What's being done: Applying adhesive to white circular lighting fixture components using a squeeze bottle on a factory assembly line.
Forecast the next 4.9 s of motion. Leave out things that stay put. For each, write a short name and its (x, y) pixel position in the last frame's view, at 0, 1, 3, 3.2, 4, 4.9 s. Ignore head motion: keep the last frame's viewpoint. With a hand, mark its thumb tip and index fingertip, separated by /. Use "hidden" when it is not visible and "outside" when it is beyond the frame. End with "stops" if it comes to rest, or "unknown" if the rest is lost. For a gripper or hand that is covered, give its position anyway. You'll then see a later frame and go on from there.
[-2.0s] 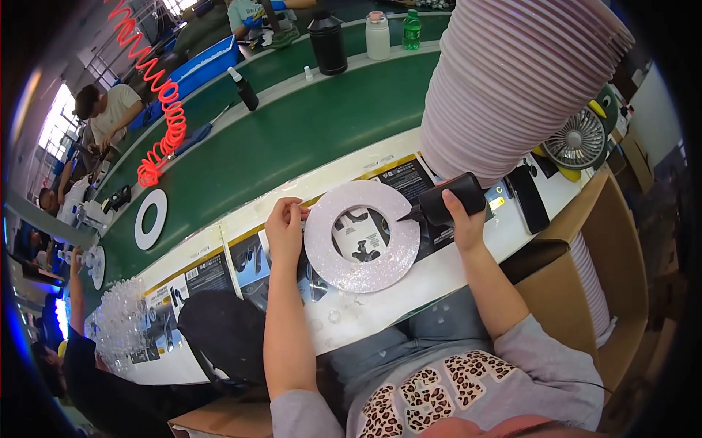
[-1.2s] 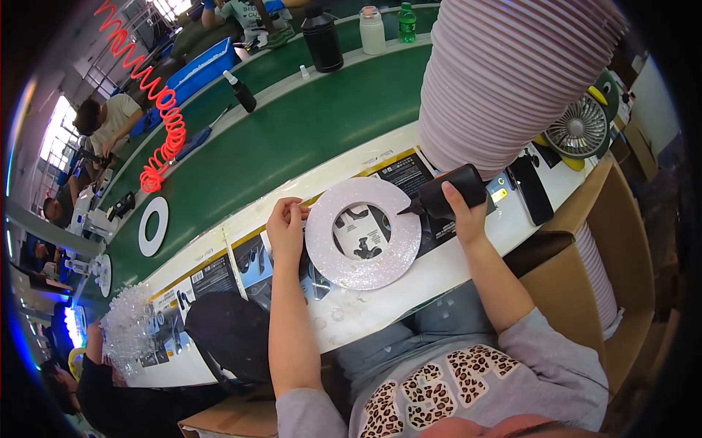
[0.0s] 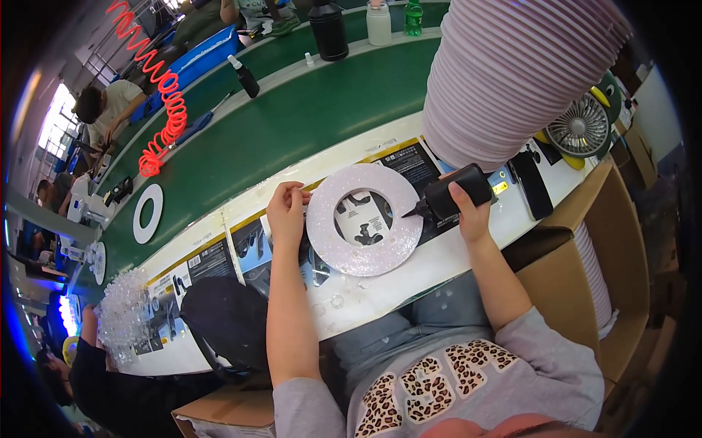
black squeeze bottle: (455, 193) (472, 184) (472, 189) (471, 190) (473, 185) (466, 211)
right hand: (453, 185)/(447, 179) (470, 176)/(466, 170) (470, 182)/(467, 176) (469, 183)/(466, 177) (477, 171)/(473, 167) (476, 192)/(455, 192)

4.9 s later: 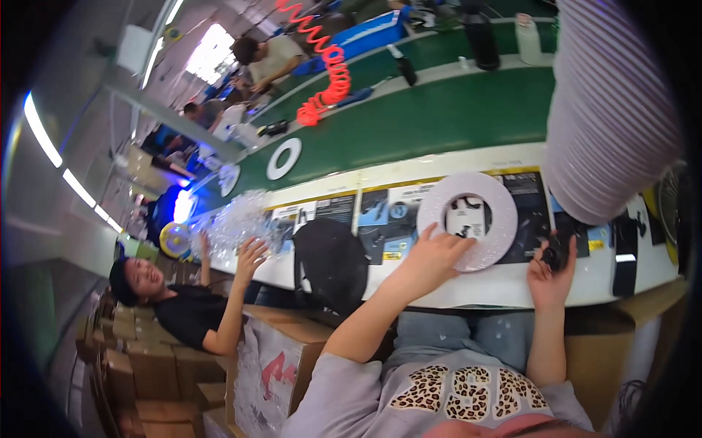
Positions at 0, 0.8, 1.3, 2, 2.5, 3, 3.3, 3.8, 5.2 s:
black squeeze bottle: (556, 252) (555, 251) (566, 245) (574, 230) (564, 241) (558, 243) (560, 241) (559, 241) (526, 208)
white plastic ring: (467, 219) (370, 130) stops
left hand: (454, 271)/(470, 238) (414, 162)/(406, 138) (415, 178)/(409, 165) (417, 179)/(412, 170) (411, 176)/(407, 160) (429, 339)/(457, 317) (421, 297)/(443, 266) (412, 294)/(428, 273) (354, 272)/(366, 238)
right hand: (572, 237)/(553, 229) (570, 239)/(552, 231) (574, 237)/(561, 219) (582, 228)/(569, 235) (588, 227)/(555, 224) (570, 228)/(549, 231) (576, 228)/(554, 230) (573, 226)/(551, 226) (543, 186)/(516, 192)

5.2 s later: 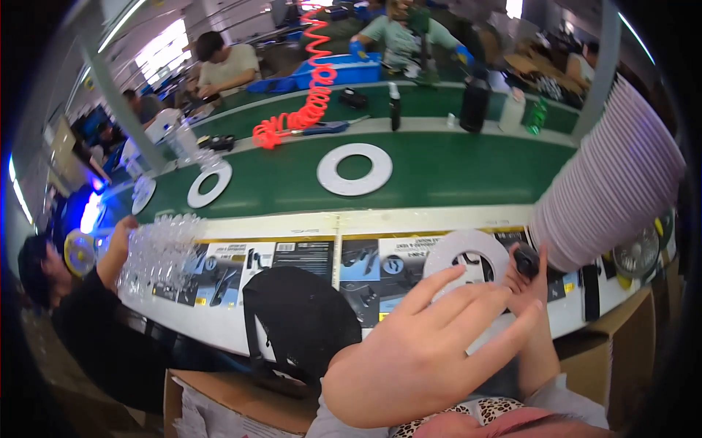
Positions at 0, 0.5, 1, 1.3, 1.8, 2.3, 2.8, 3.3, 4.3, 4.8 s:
black squeeze bottle: (526, 262) (514, 225) (507, 234) (515, 230) (502, 247) (494, 253) (492, 254) (491, 254) (502, 240) (491, 237)
left hand: (485, 343)/(526, 300) (483, 285)/(505, 244) (427, 235)/(424, 230) (434, 241)/(425, 240) (434, 254)/(424, 263) (436, 254)/(425, 262) (435, 255)/(425, 261) (437, 253)/(427, 261) (411, 226)/(403, 235) (409, 225)/(403, 233)
right hand: (541, 242)/(519, 248) (517, 214)/(503, 213) (507, 225)/(496, 223) (516, 220)/(503, 217) (490, 252)/(489, 237) (480, 258)/(478, 245) (478, 258)/(477, 245) (478, 260)/(476, 246) (504, 230)/(493, 224) (500, 225)/(484, 222)

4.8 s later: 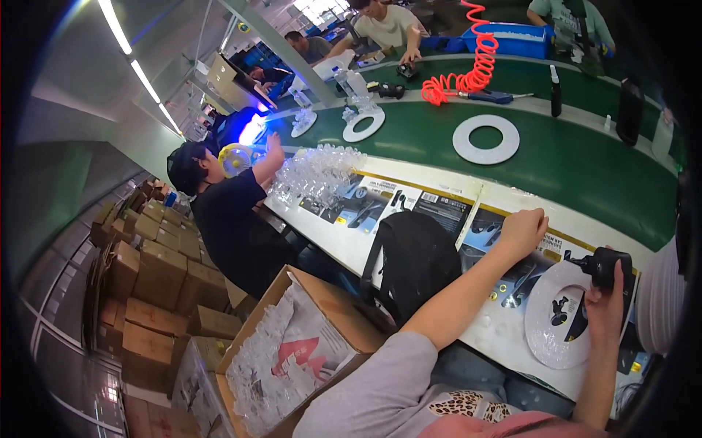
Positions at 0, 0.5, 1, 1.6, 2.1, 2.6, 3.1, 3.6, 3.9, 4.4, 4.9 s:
black squeeze bottle: (607, 267) (611, 273) (614, 278) (610, 280) (588, 294) (588, 301) (590, 301) (589, 298) (592, 299) (578, 311) (575, 311)
left hand: (545, 216)/(538, 222) (547, 220)/(539, 226) (549, 225)/(542, 229) (543, 224)/(535, 227) (550, 232)/(543, 233) stops
right hand: (618, 260)/(608, 248) (621, 262)/(610, 251) (625, 265)/(613, 259) (618, 269)/(612, 253) (578, 302)/(593, 273) (580, 306)/(605, 287) (583, 312)/(606, 285) (582, 308)/(606, 281) (587, 317)/(608, 280) (569, 340)/(582, 293) (564, 337)/(577, 300)

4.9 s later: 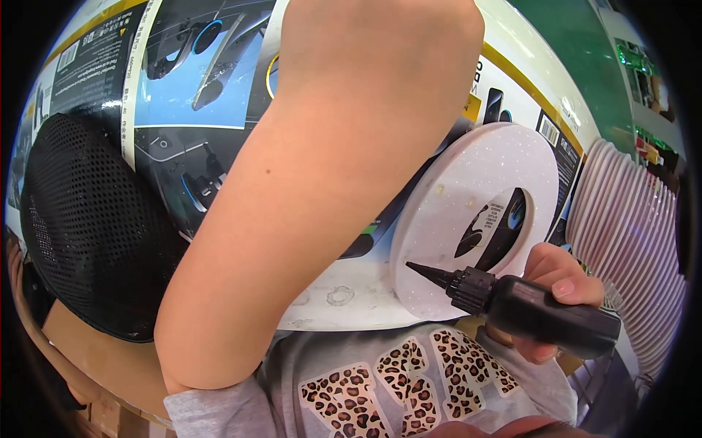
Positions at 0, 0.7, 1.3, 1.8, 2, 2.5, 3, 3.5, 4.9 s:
black squeeze bottle: (541, 312) (547, 308) (570, 305) (556, 315) (557, 315) (560, 307) (592, 295) (595, 317) (543, 346)
left hand: (445, 40)/(425, 41) (439, 38)/(430, 41) (445, 33)/(433, 37) (447, 27)/(435, 31) (449, 26)/(434, 31) (445, 23)/(430, 28) (456, 18)/(434, 20) (450, 16)/(415, 15) (455, 15)/(445, 18)
right hand: (513, 371)/(551, 293) (514, 362)/(558, 281) (570, 346)/(592, 274) (538, 359)/(569, 289) (535, 359)/(565, 290) (542, 351)/(572, 281) (599, 332)/(624, 265) (599, 344)/(634, 275) (521, 393)/(556, 338)

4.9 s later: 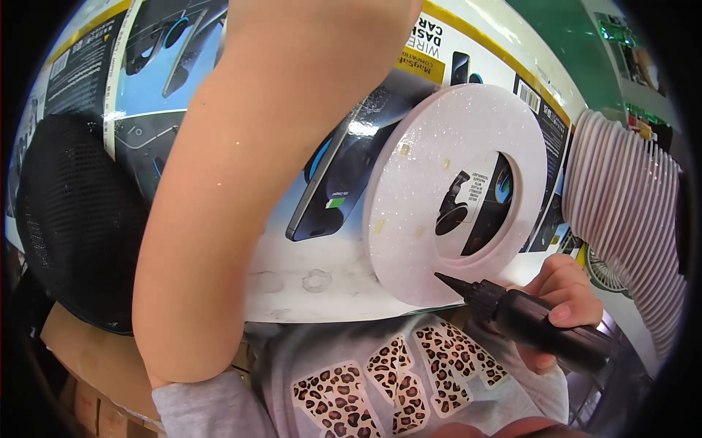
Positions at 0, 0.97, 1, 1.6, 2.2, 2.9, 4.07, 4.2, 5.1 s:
black squeeze bottle: (543, 325) (521, 348) (519, 346) (514, 344) (539, 348) (519, 347) (549, 327) (549, 327) (578, 311)
right hand: (522, 381)/(556, 314) (500, 387)/(522, 336) (495, 384)/(516, 334) (482, 374)/(507, 328) (523, 378)/(545, 328) (488, 371)/(511, 331) (528, 361)/(556, 299) (527, 362)/(551, 300) (581, 325)/(601, 279)

